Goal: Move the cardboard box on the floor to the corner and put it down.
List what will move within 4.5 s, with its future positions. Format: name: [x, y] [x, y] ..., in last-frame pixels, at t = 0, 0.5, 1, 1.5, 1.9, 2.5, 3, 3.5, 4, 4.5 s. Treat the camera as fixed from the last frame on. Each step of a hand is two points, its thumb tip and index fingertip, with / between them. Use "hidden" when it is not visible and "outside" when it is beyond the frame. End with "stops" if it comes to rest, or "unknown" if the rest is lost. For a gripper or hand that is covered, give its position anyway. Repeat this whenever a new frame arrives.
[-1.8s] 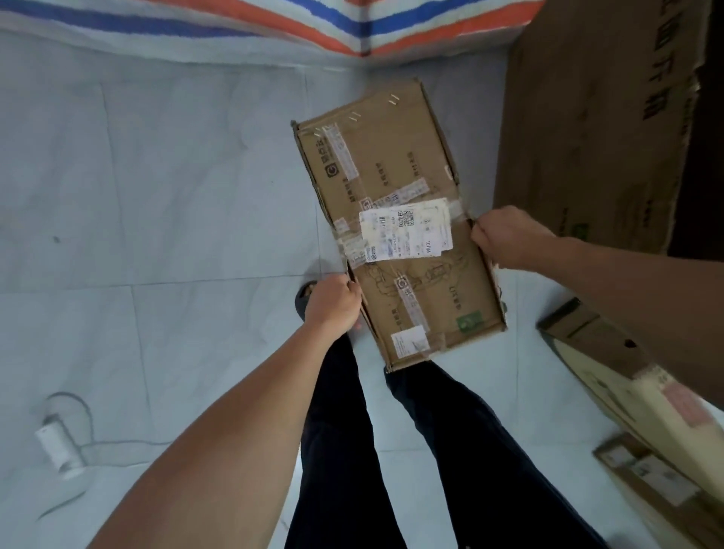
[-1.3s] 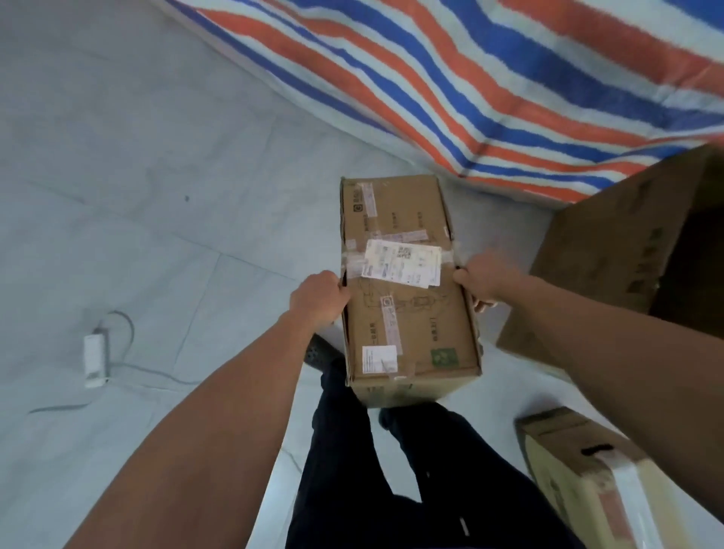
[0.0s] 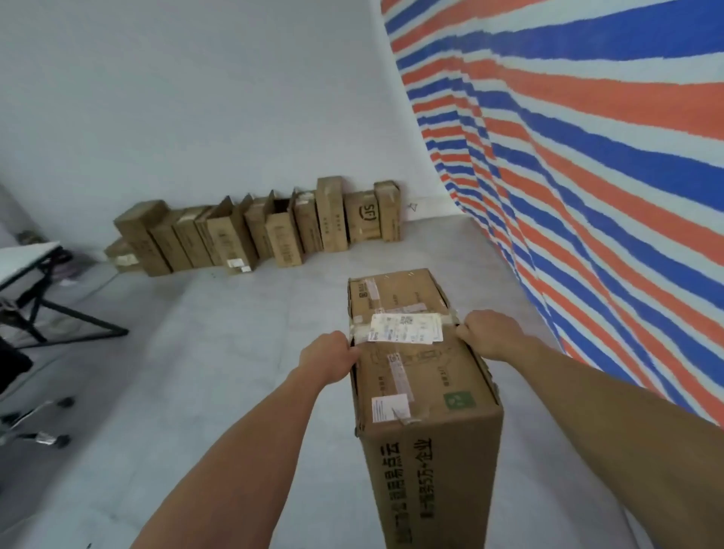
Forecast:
closed cardboard box with white shipping labels: [421, 379] [362, 262] [365, 212] [366, 190] [379, 176] [394, 176] [394, 197] stops
left hand: [358, 347]/[344, 364] [321, 241]/[314, 250] [338, 199]/[333, 208] [344, 185]/[341, 186] [362, 169]/[359, 172] [380, 177]/[378, 177] [381, 201]/[381, 199] [383, 207]/[383, 209] [384, 183]/[384, 185] [390, 172]/[389, 176]
right hand: [455, 324]/[471, 341] [388, 234]/[396, 242] [385, 196]/[389, 200] [382, 178]/[384, 179] [395, 169]/[397, 171] [408, 175]/[408, 174] [409, 198]/[407, 195] [408, 204]/[409, 207] [409, 187]/[410, 191] [406, 183]/[409, 187]

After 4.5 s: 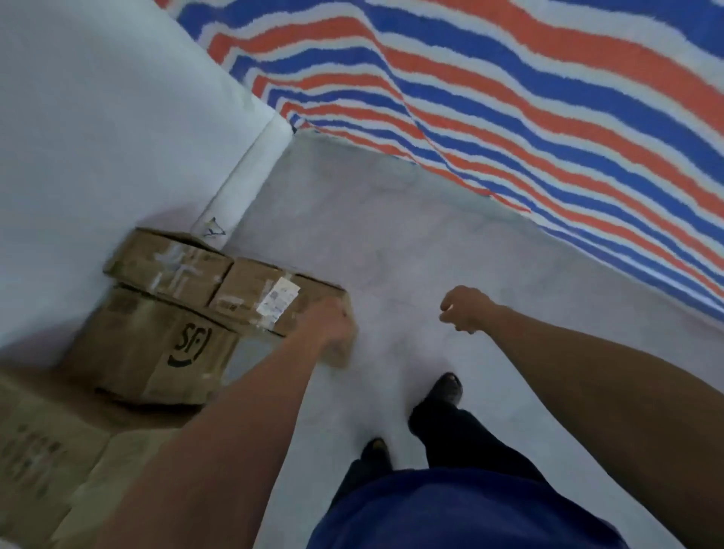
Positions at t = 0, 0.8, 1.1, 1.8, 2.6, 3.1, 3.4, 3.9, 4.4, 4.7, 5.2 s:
left hand: [344, 321]/[343, 326] outside outside outside unknown
right hand: [443, 316]/[448, 315] outside outside unknown

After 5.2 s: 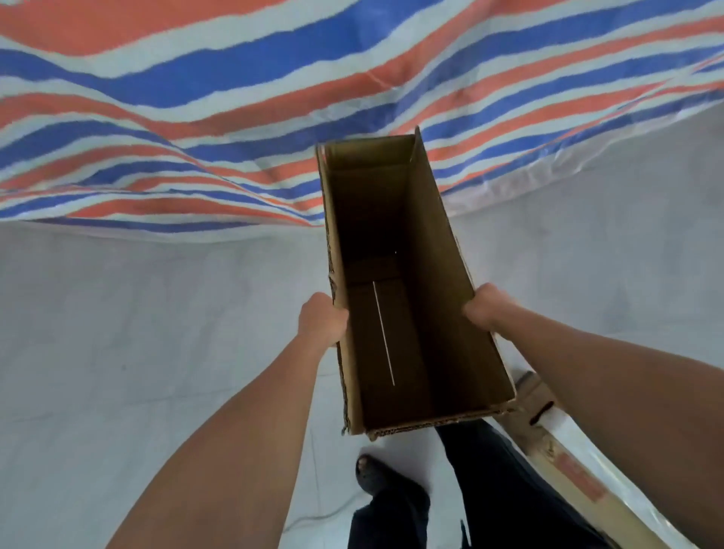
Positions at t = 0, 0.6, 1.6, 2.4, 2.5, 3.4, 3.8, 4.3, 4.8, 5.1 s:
large open-top empty cardboard box: [402, 289] [127, 382] outside outside outside outside outside outside outside outside
left hand: [336, 313]/[336, 319] outside outside outside outside outside outside outside outside outside
right hand: [471, 308]/[474, 312] [27, 388]/[44, 375] outside outside outside outside outside outside outside outside

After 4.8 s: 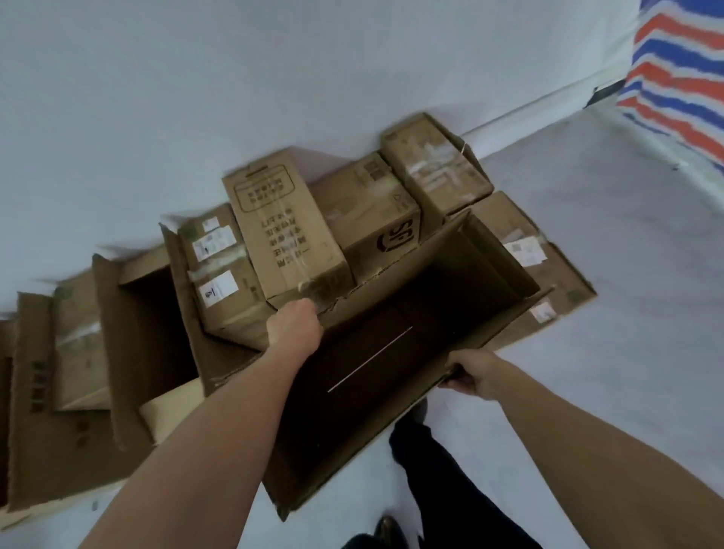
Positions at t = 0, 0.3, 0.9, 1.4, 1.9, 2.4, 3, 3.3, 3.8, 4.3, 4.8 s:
large open-top empty cardboard box: [390, 351] [391, 307] [379, 293] [378, 314] stops
left hand: [312, 320]/[313, 321] [325, 284]/[326, 287] [320, 302]/[321, 297] [301, 342]/[290, 352] [422, 496]/[418, 471] outside unknown
right hand: [445, 368]/[445, 369] [428, 334]/[428, 339] [406, 321]/[407, 324] [407, 364]/[401, 373] outside unknown

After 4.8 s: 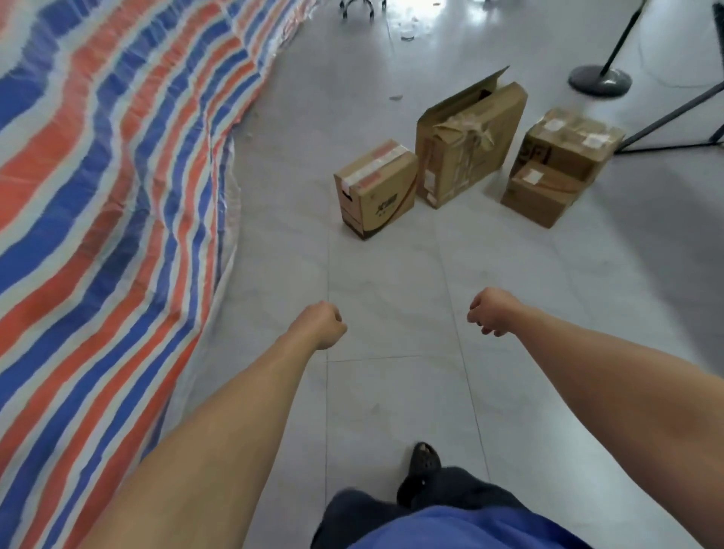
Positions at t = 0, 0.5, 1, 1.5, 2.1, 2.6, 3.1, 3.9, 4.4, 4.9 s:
cardboard box with white Lexar tape and red labels: [377, 188] [377, 188] [377, 188] [377, 188] [380, 189] [359, 164] [320, 156] [235, 407] outside outside
left hand: [342, 323]/[337, 326] [320, 182]/[316, 190] [335, 121]/[335, 128] [351, 148]/[351, 149] [339, 176]/[349, 183] [309, 135]/[323, 162] [286, 143]/[304, 176] [278, 524]/[336, 541] outside unknown
right hand: [470, 320]/[473, 318] [408, 174]/[412, 179] [405, 112]/[408, 117] [401, 123]/[404, 126] [388, 147]/[397, 154] [364, 109]/[376, 121] [305, 71]/[313, 88] [121, 296]/[126, 316] outside unknown

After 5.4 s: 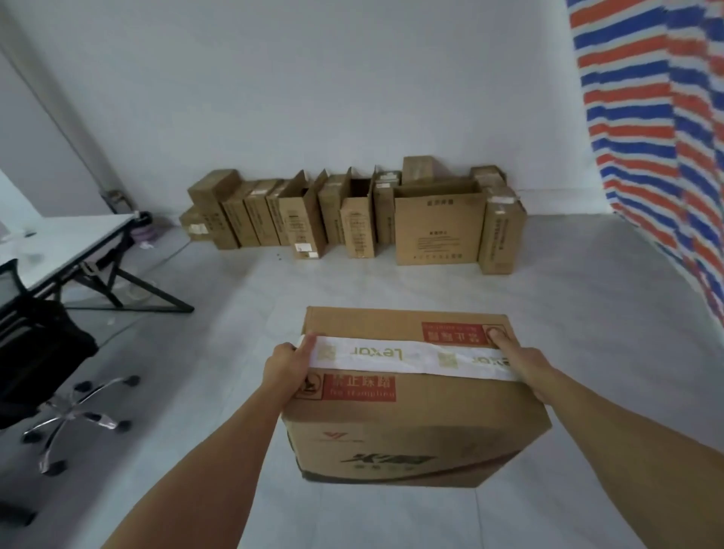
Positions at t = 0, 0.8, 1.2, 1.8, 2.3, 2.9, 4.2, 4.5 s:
cardboard box with white Lexar tape and red labels: [412, 387] [348, 220] [370, 192] [371, 191] [376, 209] [380, 228] [387, 222] [385, 220]
left hand: [311, 331]/[306, 360] [303, 198]/[298, 212] [336, 173]/[331, 180] [355, 171]/[352, 176] [367, 196]/[360, 200] [369, 219]/[364, 220] [377, 224]/[373, 220] [372, 225]/[371, 221]
right hand: [490, 327]/[496, 359] [389, 197]/[394, 224] [407, 181]/[405, 202] [402, 190]/[400, 203] [389, 216]/[385, 223] [393, 240]/[391, 245] [402, 237]/[394, 240] [400, 236]/[392, 239]

